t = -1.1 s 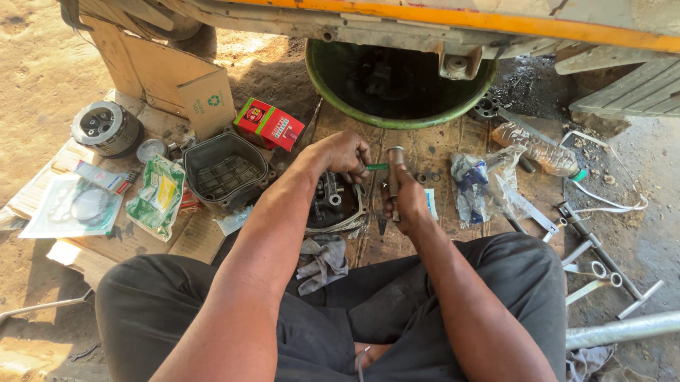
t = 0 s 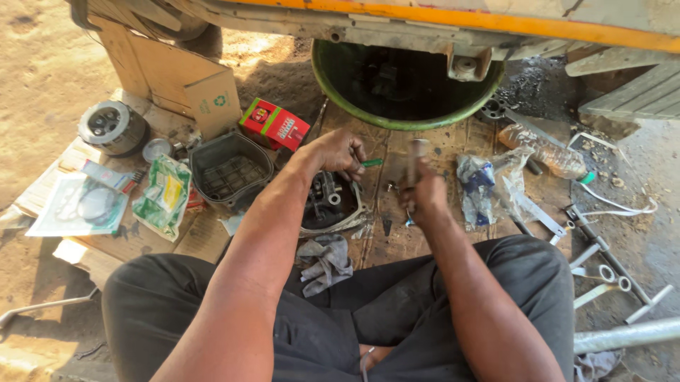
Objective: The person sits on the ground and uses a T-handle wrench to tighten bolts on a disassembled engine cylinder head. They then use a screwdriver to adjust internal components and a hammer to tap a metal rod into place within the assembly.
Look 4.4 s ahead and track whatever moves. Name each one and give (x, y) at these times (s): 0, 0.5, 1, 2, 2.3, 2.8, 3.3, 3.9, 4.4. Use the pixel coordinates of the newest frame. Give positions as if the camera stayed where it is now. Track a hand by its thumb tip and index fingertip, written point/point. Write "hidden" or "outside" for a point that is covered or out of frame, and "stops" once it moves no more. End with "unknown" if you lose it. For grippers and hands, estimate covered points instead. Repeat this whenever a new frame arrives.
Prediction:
green-handled screwdriver: (369, 163) (393, 171) (370, 261) (349, 244) stops
thick cylindrical metal rod: (415, 176) (440, 170) (451, 205) hidden hidden (445, 200) stops
small dark pointed blade: (387, 226) (387, 226) (387, 226) (376, 193) (355, 193) (357, 188) (351, 187) (376, 170) (384, 160)
small blue and yellow packet: (421, 211) (421, 211) (421, 211) (413, 214) (405, 211) stops
left hand: (362, 168)/(362, 161) (381, 185)/(379, 177) (362, 270)/(357, 257) (372, 204)/(368, 208) (349, 199)/(352, 191) (351, 192)/(347, 181) (343, 181)/(348, 173) (332, 224)/(315, 155) (340, 215)/(318, 165)
right hand: (426, 154)/(408, 166) (432, 170)/(449, 166) (401, 187)/(399, 178) (402, 196)/(400, 189) (387, 185)/(379, 182) (367, 185)/(365, 186) (356, 198)/(358, 192) (385, 168)/(376, 166) (392, 165)/(384, 162)

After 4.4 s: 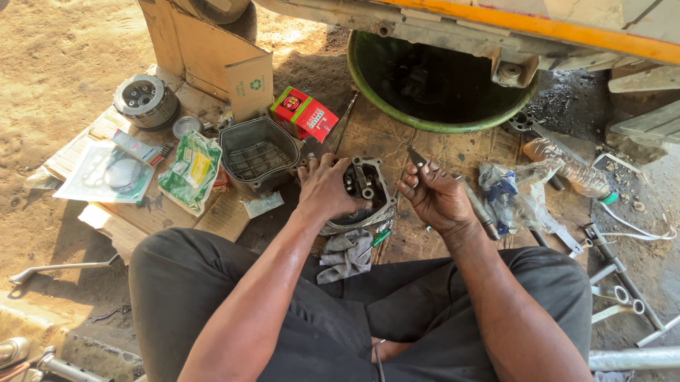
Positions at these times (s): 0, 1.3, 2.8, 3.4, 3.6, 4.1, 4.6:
small dark pointed blade: (416, 159) (376, 173) hidden hidden hidden hidden hidden
left hand: (366, 210)/(348, 159) (371, 162)/(367, 171) (353, 168)/(360, 164) stops
right hand: (424, 166)/(418, 162) (384, 186)/(383, 178) (372, 180)/(366, 173) (370, 179)/(367, 173) (370, 180)/(368, 175) (368, 174)/(367, 181) (365, 170)/(368, 183)

